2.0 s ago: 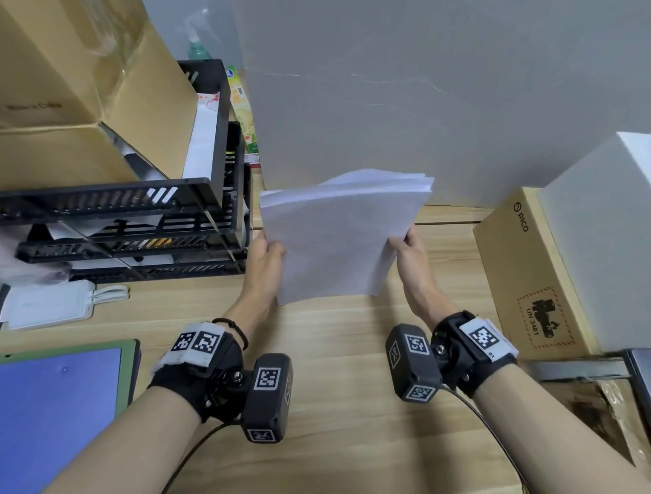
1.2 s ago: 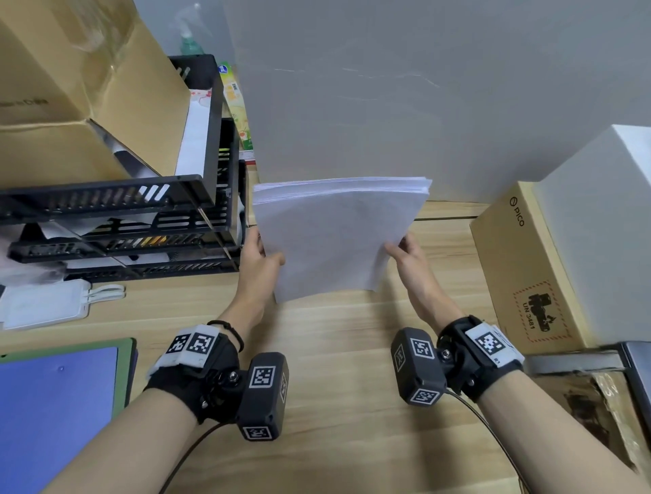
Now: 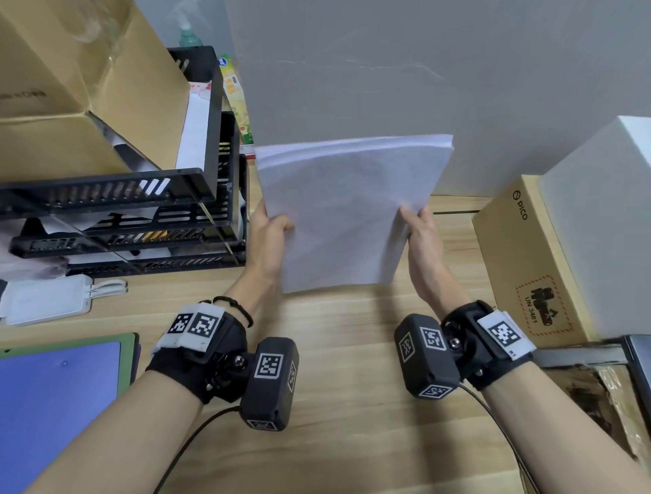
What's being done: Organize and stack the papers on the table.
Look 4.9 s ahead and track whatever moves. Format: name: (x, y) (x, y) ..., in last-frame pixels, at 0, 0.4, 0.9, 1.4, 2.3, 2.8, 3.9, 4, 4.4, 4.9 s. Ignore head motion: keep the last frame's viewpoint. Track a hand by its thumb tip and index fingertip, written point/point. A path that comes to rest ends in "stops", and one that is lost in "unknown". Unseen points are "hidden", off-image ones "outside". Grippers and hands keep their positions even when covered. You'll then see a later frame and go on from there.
thick stack of white paper: (346, 211) (338, 232) (353, 287) (344, 310) (349, 260) (353, 250) (347, 265) (347, 264) (349, 265) (350, 275)
left hand: (291, 223)/(292, 198) (289, 250)/(295, 239) (324, 252)/(292, 196) (320, 279)/(318, 268) (322, 246)/(326, 223) (291, 238)/(288, 223) (266, 284)/(277, 247) (269, 284)/(277, 247) (274, 273)/(276, 257) (277, 276)/(281, 267)
right hand: (401, 212)/(399, 196) (385, 234)/(381, 224) (376, 246)/(367, 251) (369, 270)/(370, 278) (401, 268)/(390, 279) (425, 264)/(424, 251) (417, 270)/(414, 257) (416, 272)/(415, 258) (426, 266)/(422, 253) (417, 278)/(409, 269)

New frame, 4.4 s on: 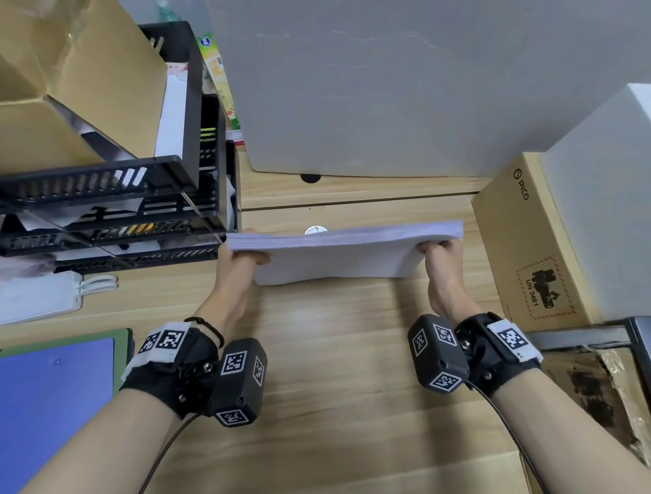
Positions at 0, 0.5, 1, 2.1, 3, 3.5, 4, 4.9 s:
thick stack of white paper: (343, 253) (344, 262) (346, 255) (362, 229) (339, 216) (335, 233) (332, 232) (330, 237)
left hand: (265, 263)/(266, 247) (269, 265)/(272, 257) (269, 273)/(276, 251) (309, 242)/(310, 235) (289, 245)/(283, 211) (291, 254)/(278, 236) (280, 251)/(274, 234) (262, 253)/(272, 260)
right hand: (422, 251)/(418, 237) (414, 264)/(406, 254) (417, 265)/(411, 247) (403, 280)/(402, 284) (386, 244)/(380, 235) (381, 261)/(372, 247) (373, 252)/(369, 232) (381, 248)/(369, 254)

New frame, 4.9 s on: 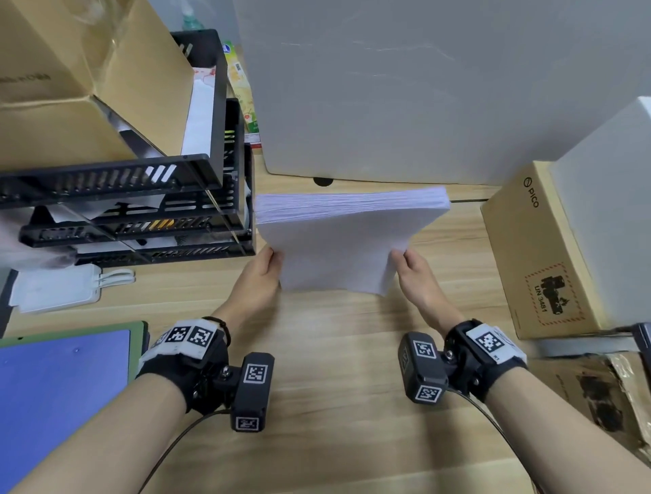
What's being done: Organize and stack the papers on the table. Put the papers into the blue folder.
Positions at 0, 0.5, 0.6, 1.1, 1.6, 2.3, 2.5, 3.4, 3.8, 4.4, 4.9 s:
thick stack of white paper: (344, 238) (321, 261) (317, 266) (308, 249) (305, 233) stops
blue folder: (55, 399) (55, 399) (55, 399) (55, 399) (55, 399) (55, 399) (83, 415) (125, 376) (232, 326) (339, 318) (356, 315)
left hand: (279, 251)/(287, 259) (284, 278)/(293, 269) (283, 291)/(285, 277) (277, 287)/(292, 271) (250, 308)/(259, 294) outside outside outside (122, 379)/(119, 371) (289, 334)/(280, 325) (307, 312)/(308, 308)
right hand: (394, 250)/(382, 255) (373, 256)/(363, 263) (369, 263)/(358, 270) (365, 282)/(359, 277) (369, 299)/(366, 290) (151, 421)/(146, 423) (113, 445)/(104, 460) (113, 404)/(140, 386) (274, 342)/(263, 335) (395, 318)/(388, 300) (410, 299)/(410, 287)

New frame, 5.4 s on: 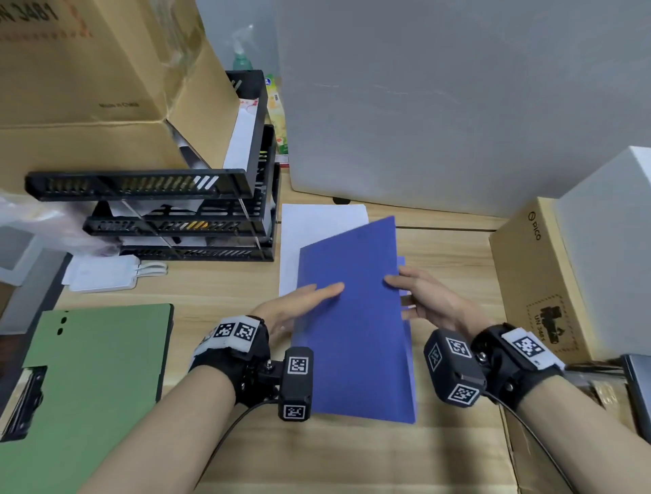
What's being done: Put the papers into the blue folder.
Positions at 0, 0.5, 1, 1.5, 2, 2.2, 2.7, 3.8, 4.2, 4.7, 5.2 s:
blue folder: (354, 326) (312, 346) (320, 371) (322, 375) (315, 386) (311, 395) (311, 422) (313, 428) stops
thin sheaf of white paper: hidden hidden hidden hidden hidden hidden hidden hidden (327, 268) (344, 251) (377, 272)
left hand: (347, 283)/(328, 289) (253, 302)/(271, 284) (203, 329)/(194, 305) (281, 301)/(283, 279) (276, 302)/(273, 294) (269, 308)/(268, 298) (262, 348)/(260, 334) (282, 294)/(288, 298) (281, 296)/(289, 295) (299, 282)/(291, 269) (319, 299)/(329, 276)
right hand: (383, 278)/(371, 278) (308, 291)/(294, 289) (346, 315)/(339, 312) (369, 309)/(369, 292) (357, 292)/(354, 295) (357, 297)/(350, 291) (364, 337)/(352, 327) (378, 308)/(374, 311) (369, 301)/(365, 297) (391, 306)/(386, 284) (427, 334)/(418, 319)

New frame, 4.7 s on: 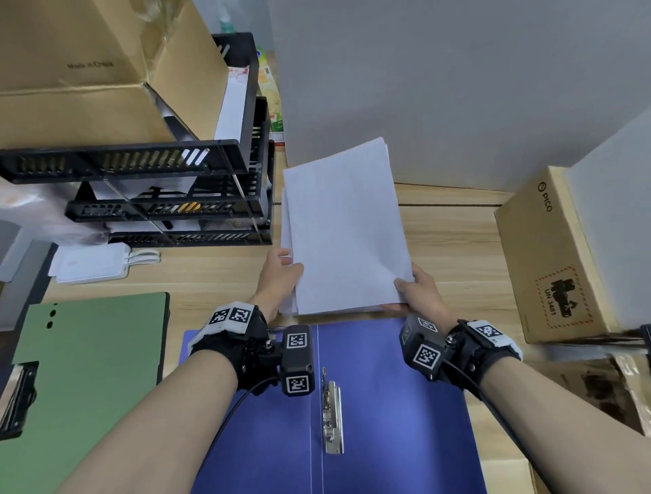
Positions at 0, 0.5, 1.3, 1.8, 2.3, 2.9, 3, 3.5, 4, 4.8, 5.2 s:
blue folder: (318, 409) (318, 409) (318, 409) (318, 409) (318, 409) (313, 420) (311, 413) (306, 338) stops
thin sheaf of white paper: (346, 230) (381, 245) (406, 320) (407, 333) (399, 375) (381, 343) (379, 340) (393, 323) (375, 330) (368, 335) (368, 335)
left hand: (300, 265)/(291, 252) (323, 280)/(333, 256) (351, 341)/(359, 318) (355, 326)/(365, 314) (293, 355)/(290, 324) (275, 336)/(275, 324) (280, 330)/(281, 320) (265, 256)/(271, 243) (306, 290)/(310, 287) (316, 289)/(315, 303) (317, 352)/(314, 343)
right hand: (397, 285)/(391, 264) (437, 312)/(427, 297) (457, 364)/(448, 338) (468, 345)/(450, 336) (458, 364)/(445, 365) (426, 337)/(417, 333) (420, 332)/(414, 335) (442, 312)/(428, 308) (416, 312)/(404, 312) (409, 321)/(399, 317) (410, 322)/(401, 320)

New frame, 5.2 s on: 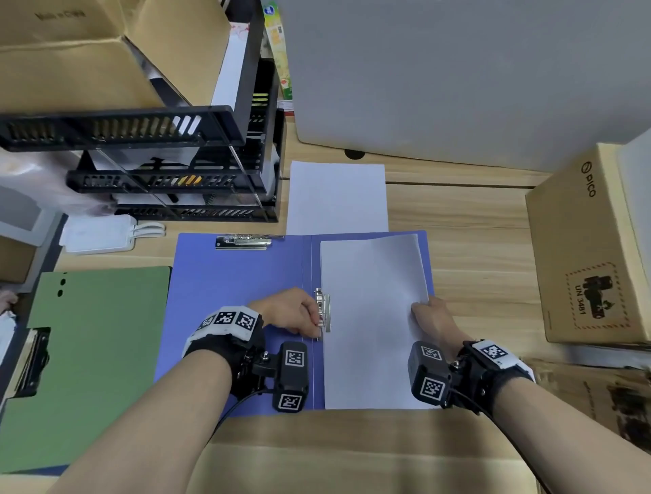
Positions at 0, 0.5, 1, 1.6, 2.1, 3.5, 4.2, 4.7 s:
thin sheaf of white paper: (374, 321) (377, 320) (382, 336) stops
thin sheaf of white paper: hidden hidden hidden (336, 194) (340, 195) (380, 127) (374, 210) (308, 246)
left hand: (317, 337)/(314, 327) (322, 336)/(307, 314) (304, 224)/(303, 213) (297, 215)/(289, 203) (303, 218)/(295, 206) (296, 144)/(299, 133) (304, 209)/(320, 196) (240, 235)/(259, 228)
right hand: (419, 311)/(410, 308) (417, 308)/(410, 303) (401, 236)/(394, 225) (390, 219)/(389, 207) (388, 226)/(381, 228) (455, 139)/(452, 149) (431, 232)/(413, 215) (377, 231)/(365, 234)

